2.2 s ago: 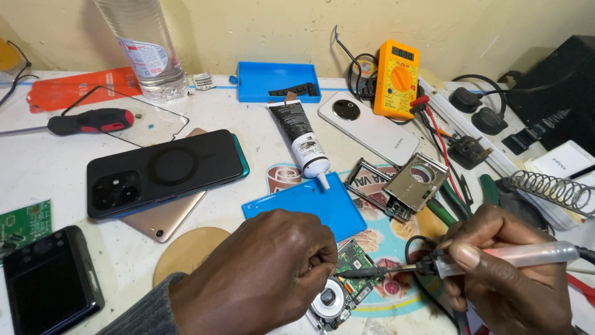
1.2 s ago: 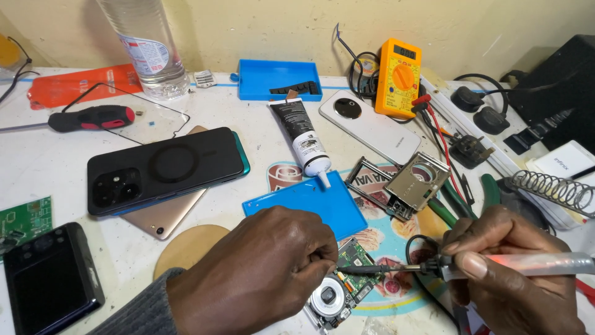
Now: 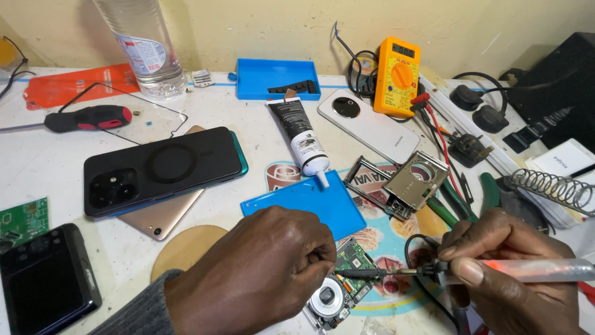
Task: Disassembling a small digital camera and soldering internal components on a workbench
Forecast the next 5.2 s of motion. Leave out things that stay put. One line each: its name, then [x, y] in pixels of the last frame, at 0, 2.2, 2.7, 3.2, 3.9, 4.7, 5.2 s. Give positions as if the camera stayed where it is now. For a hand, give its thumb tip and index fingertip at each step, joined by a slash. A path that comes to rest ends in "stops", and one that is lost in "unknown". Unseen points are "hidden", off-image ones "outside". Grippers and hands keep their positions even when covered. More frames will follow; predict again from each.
soldering iron with translucent handle: [460, 272] outside outside stops
opened digital camera with lens and circuit board: [341, 284] [348, 279] [349, 276] [356, 280] [362, 286] [366, 291] [366, 291]
left hand: [329, 254]/[325, 277] [351, 326]/[343, 228] [353, 322]/[336, 225] [342, 310]/[353, 229] [349, 321]/[361, 246] [353, 327]/[369, 266] [353, 330]/[365, 275]
right hand: [464, 262]/[449, 258] outside unknown

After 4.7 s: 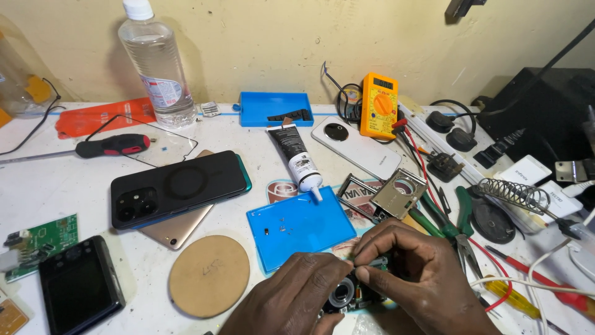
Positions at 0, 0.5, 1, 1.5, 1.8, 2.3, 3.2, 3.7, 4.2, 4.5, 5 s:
opened digital camera with lens and circuit board: [353, 289] [354, 290] [358, 289] [358, 289] [358, 286] [360, 287] [348, 267] [350, 272] [342, 269] stops
left hand: [344, 323]/[355, 267] [345, 327]/[352, 276] [347, 323]/[354, 271] [345, 324]/[353, 267] [347, 319]/[355, 263] [352, 322]/[354, 265] [332, 260]/[332, 236] [335, 263]/[335, 242] [341, 274]/[331, 239] stops
right hand: [357, 268]/[360, 264] [356, 266]/[355, 262] [366, 257]/[356, 250] [355, 266]/[350, 259] [369, 258]/[353, 254] [361, 267]/[355, 258] [374, 261]/[362, 229] [376, 269]/[362, 237] [387, 263]/[360, 232] [390, 258]/[360, 231] [382, 261]/[356, 233]

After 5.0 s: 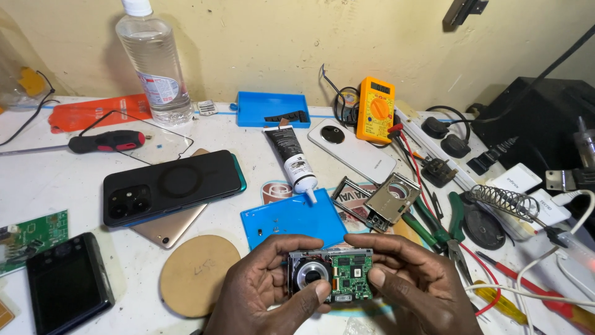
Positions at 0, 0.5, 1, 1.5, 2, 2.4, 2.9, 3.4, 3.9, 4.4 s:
opened digital camera with lens and circuit board: [331, 276] [334, 279] [330, 259] [326, 257] [327, 275] [330, 276] [327, 270] [315, 257] [311, 249] [313, 249]
gray multimeter probe: hidden hidden hidden hidden hidden hidden hidden [423, 262] [436, 254] [487, 282]
left hand: [330, 280]/[322, 246] [329, 283]/[321, 243] [324, 291]/[315, 230] [317, 263]/[318, 229] [329, 281]/[311, 256] [333, 290]/[311, 257] [333, 284]/[309, 254] [312, 259]/[301, 233] [311, 251]/[296, 222] [313, 253]/[298, 224]
right hand: [373, 269]/[348, 240] [377, 252]/[347, 247] [348, 292]/[353, 232] [343, 291]/[365, 253] [338, 304]/[349, 265] [345, 298]/[351, 267] [356, 294]/[367, 264] [417, 258]/[402, 245] [434, 247]/[420, 232] [447, 254]/[457, 222]

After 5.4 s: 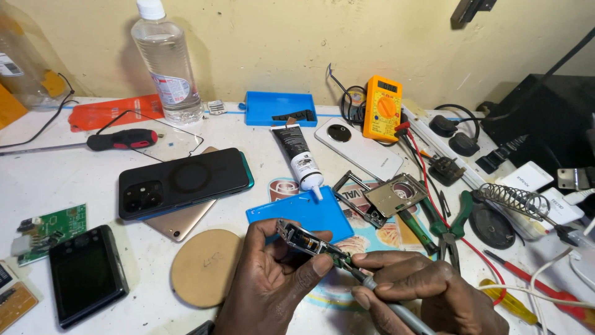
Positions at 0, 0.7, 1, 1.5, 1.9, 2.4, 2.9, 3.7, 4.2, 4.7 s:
opened digital camera with lens and circuit board: [318, 247] [318, 247] [318, 246] [319, 247] [318, 247] [320, 251] [303, 221] [298, 223] [301, 232] [305, 234]
gray multimeter probe: [390, 302] [390, 303] [390, 303] [396, 300] [383, 302] [430, 266] [424, 273] hidden hidden hidden
left hand: [325, 255]/[303, 227] [325, 258]/[302, 229] [325, 258]/[303, 229] [326, 260]/[303, 232] [325, 256]/[303, 230] [319, 249]/[309, 202] [282, 205]/[316, 201] [309, 229]/[296, 198] [314, 231]/[301, 206] [319, 232]/[305, 206]
right hand: [359, 298]/[383, 295] [356, 296]/[378, 291] [357, 293]/[380, 290] [361, 295]/[384, 288] [358, 296]/[383, 291] [416, 269]/[392, 255] [438, 284]/[401, 232] [349, 221]/[332, 187] [335, 229]/[327, 199] [334, 232]/[328, 201]

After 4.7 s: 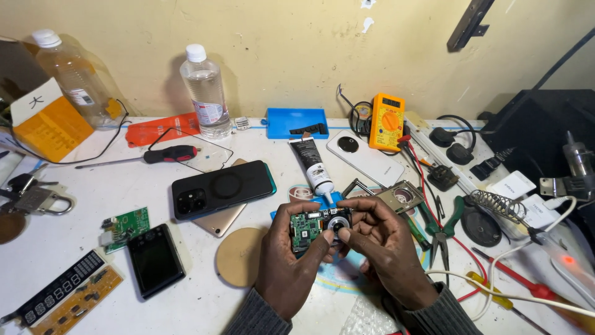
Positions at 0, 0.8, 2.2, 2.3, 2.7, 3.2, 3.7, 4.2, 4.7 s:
opened digital camera with lens and circuit board: [321, 230] [323, 218] [335, 204] [335, 202] [339, 199] [341, 202] [344, 207] [352, 226] [327, 210]
left hand: [332, 228]/[321, 209] [310, 214]/[321, 206] [326, 207]/[314, 181] [325, 203]/[312, 177] [333, 212]/[313, 176] [333, 216]/[317, 184] [335, 218]/[322, 193] [340, 213]/[350, 216] [313, 203]/[325, 190]
right hand: [343, 228]/[339, 205] [350, 223]/[345, 199] [367, 194]/[354, 189] [364, 198]/[354, 189] [356, 216]/[361, 176] [352, 224]/[367, 184] [376, 206]/[362, 198] [379, 209]/[363, 202] [395, 192]/[390, 193]

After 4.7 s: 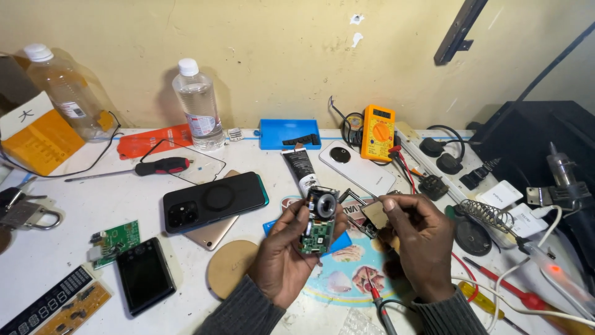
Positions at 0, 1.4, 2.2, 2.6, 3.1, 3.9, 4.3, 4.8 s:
opened digital camera with lens and circuit board: [319, 221] [325, 225] [324, 220] [326, 222] [330, 224] [337, 225] [338, 224] [340, 235]
metal camera front cover: [381, 211] [385, 209] [379, 197] [393, 204] [406, 191] [386, 211] [359, 214] [350, 214]
left hand: [305, 214]/[317, 201] [309, 215]/[327, 201] [308, 214]/[326, 200] [313, 214]/[328, 204] [319, 222]/[329, 202] [326, 228]/[333, 197] [330, 233]/[328, 194] [332, 232]/[332, 192]
right hand: [385, 202]/[380, 202] [404, 222]/[390, 213] [397, 209]/[394, 209] [404, 208]/[420, 190] [412, 205]/[413, 192] [408, 208]/[380, 201] [368, 241]/[379, 214] [361, 238]/[366, 211]

